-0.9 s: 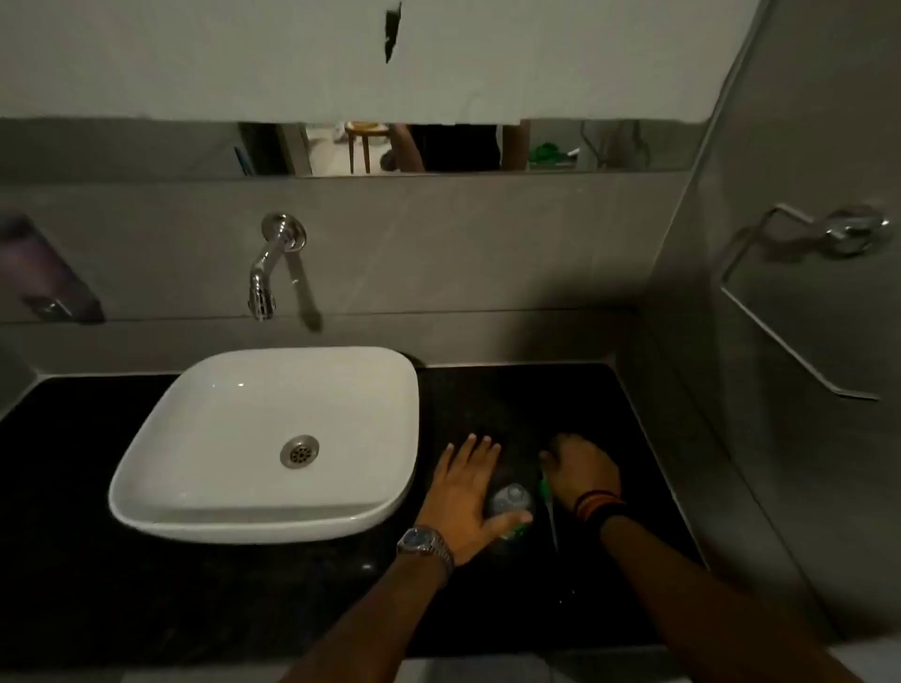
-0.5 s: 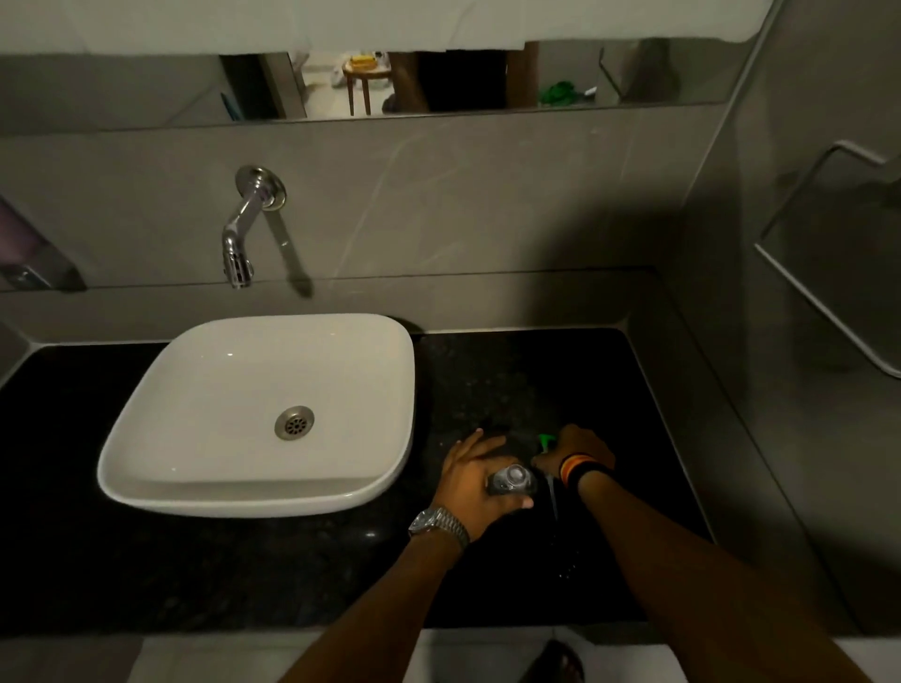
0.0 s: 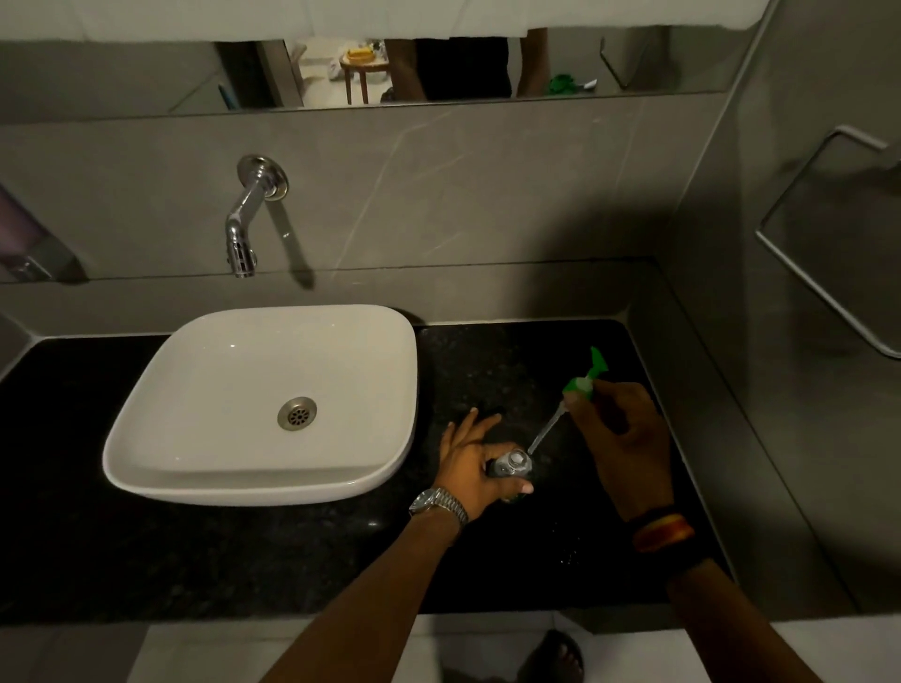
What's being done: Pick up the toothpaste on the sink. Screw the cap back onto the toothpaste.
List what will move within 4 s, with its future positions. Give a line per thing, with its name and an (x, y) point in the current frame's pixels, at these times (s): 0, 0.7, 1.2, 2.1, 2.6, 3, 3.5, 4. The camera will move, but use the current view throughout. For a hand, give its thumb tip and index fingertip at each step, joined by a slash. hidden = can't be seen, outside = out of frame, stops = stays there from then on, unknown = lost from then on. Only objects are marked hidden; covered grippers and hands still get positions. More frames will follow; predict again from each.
green pump cap with tube: (580, 384) (516, 450) (520, 452) (514, 452) (520, 452) (518, 453) (515, 453) (513, 446)
right hand: (573, 392)/(578, 387) (509, 472)/(534, 469) (503, 464)/(530, 451) (508, 472)/(519, 446) (506, 463)/(529, 452) (501, 467)/(531, 455) (506, 473)/(518, 447) (508, 462)/(518, 444)

